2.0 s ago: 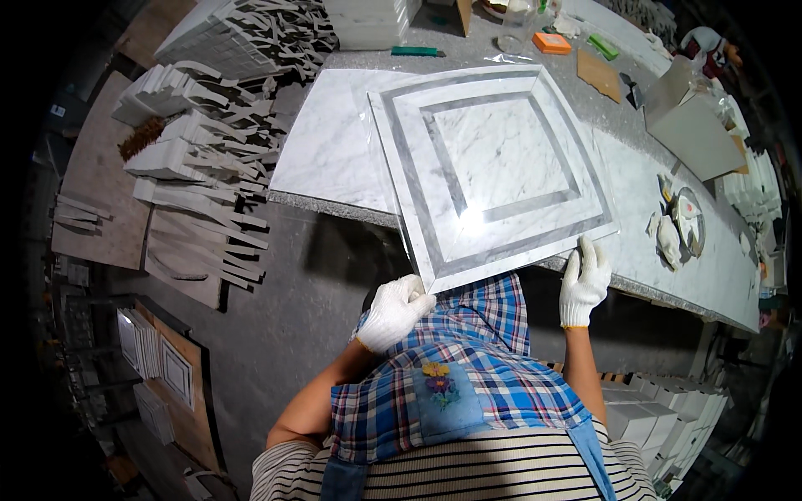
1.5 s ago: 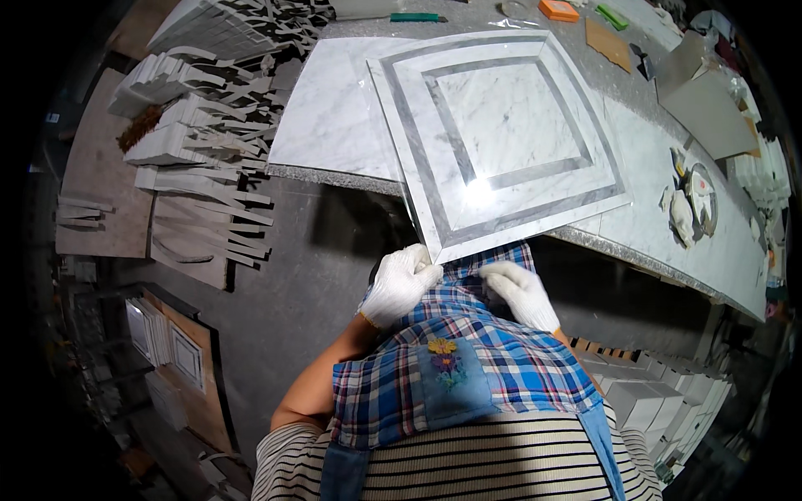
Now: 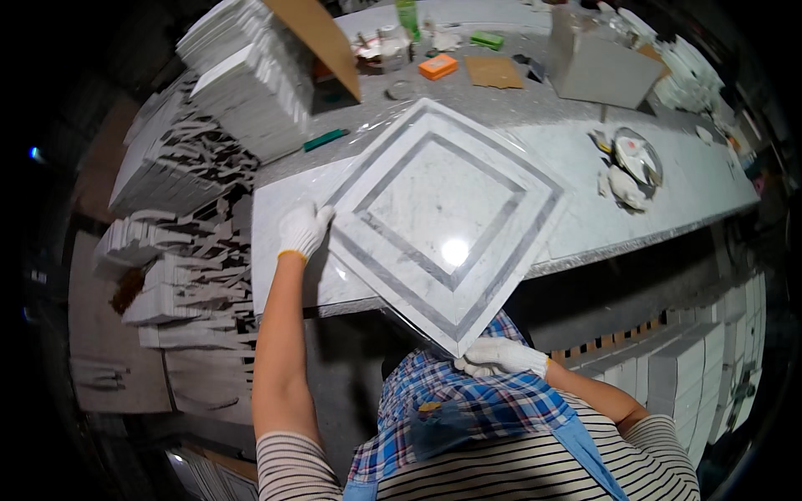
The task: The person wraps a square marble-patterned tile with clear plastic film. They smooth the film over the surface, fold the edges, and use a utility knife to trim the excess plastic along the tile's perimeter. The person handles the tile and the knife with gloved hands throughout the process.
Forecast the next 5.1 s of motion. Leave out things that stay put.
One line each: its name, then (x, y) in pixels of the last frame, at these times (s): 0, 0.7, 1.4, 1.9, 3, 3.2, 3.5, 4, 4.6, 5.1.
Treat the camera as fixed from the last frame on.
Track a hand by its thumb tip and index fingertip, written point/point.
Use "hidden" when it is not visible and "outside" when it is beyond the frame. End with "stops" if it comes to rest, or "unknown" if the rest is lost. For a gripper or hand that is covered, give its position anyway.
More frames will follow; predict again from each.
square marble tile with grey borders and clear film: (440, 207) (460, 207) (475, 203) (482, 198) (489, 191) (488, 192) (487, 194) (477, 201) stops
left hand: (332, 208)/(312, 213) (361, 259)/(338, 281) (400, 294)/(384, 315) (374, 313)/(385, 329) (401, 308)/(416, 321) (397, 310)/(413, 321) (392, 309)/(409, 317) (390, 307)/(402, 321) (373, 300)/(375, 301) (378, 305)/(381, 303)
right hand: (467, 353)/(458, 362) (555, 316)/(547, 326) (600, 264)/(595, 270) (607, 264)/(599, 265) (613, 250)/(608, 252) (612, 253)/(607, 254) (610, 252)/(606, 249) (634, 214)/(636, 205) (656, 182)/(662, 177) (667, 183)/(666, 185)

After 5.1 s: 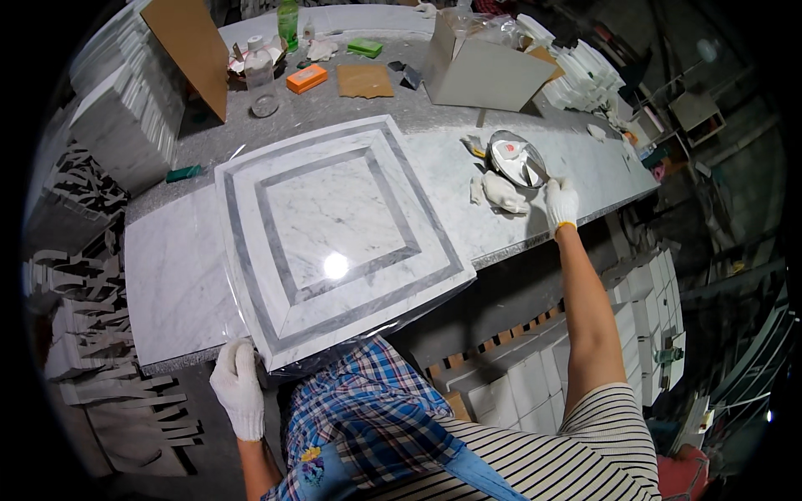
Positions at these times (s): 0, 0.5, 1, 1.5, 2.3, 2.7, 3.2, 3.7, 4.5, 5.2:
flat metal scraper blade: (540, 182) (526, 176) (524, 174) (511, 169) (484, 184) (351, 293) (308, 332) (304, 338) (303, 340) (297, 340)
left hand: (243, 348)/(248, 345) (215, 331)/(220, 332) (213, 307)/(211, 304) (213, 308)/(208, 304) (223, 303)/(217, 298) (226, 301)/(222, 299) (229, 302)/(224, 298) (229, 303)/(225, 300) (275, 360)/(288, 359) (291, 367)/(295, 361)
right hand: (550, 181)/(549, 183) (534, 191)/(533, 183) (530, 189)/(528, 185) (521, 175)/(517, 172) (501, 188)/(493, 185) (370, 282)/(363, 280) (323, 325)/(321, 325) (322, 333)/(317, 330) (319, 338)/(317, 331) (318, 341)/(314, 330)

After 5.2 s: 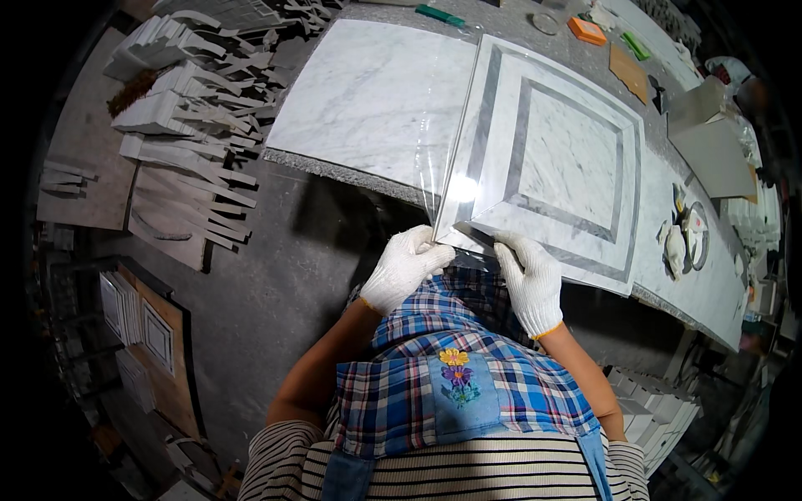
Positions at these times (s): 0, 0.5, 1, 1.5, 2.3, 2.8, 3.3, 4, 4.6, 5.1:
flat metal scraper blade: (477, 233) (464, 224) (475, 222) (467, 226) (472, 234) (475, 236) (475, 239) (469, 233) (476, 233) (473, 225)
left hand: (449, 252)/(450, 248) (463, 246)/(441, 240) (464, 237)/(440, 239) (462, 258)/(441, 244) (448, 249)/(436, 248) (449, 247)/(437, 244) (452, 244)/(436, 249) (450, 247)/(436, 247) (449, 255)/(439, 245) (450, 254)/(443, 244)
right hand: (499, 248)/(501, 236) (491, 232)/(493, 221) (500, 230)/(504, 220) (498, 233)/(495, 225) (505, 246)/(501, 236) (507, 253)/(501, 241) (504, 256)/(499, 245) (499, 249)/(495, 241) (517, 249)/(504, 234) (515, 228)/(495, 210)

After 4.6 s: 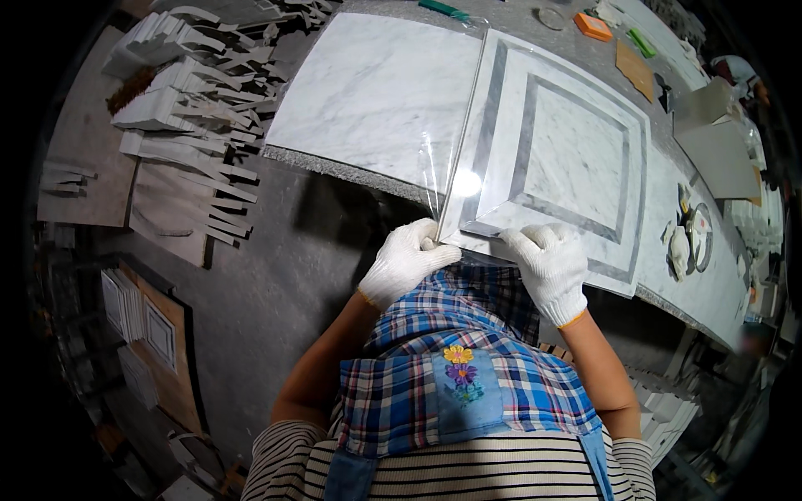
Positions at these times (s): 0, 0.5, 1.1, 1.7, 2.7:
flat metal scraper blade: (481, 233) (478, 225) (477, 224) (620, 174) (687, 240)
left hand: (453, 254)/(443, 244) (454, 254)/(447, 243) (451, 256)/(444, 246) (454, 251)/(450, 242) (434, 248)/(417, 251)
right hand: (522, 249)/(509, 234) (520, 228)/(501, 210) (518, 225)/(498, 211) (631, 199)/(628, 191) (687, 246)/(684, 248)

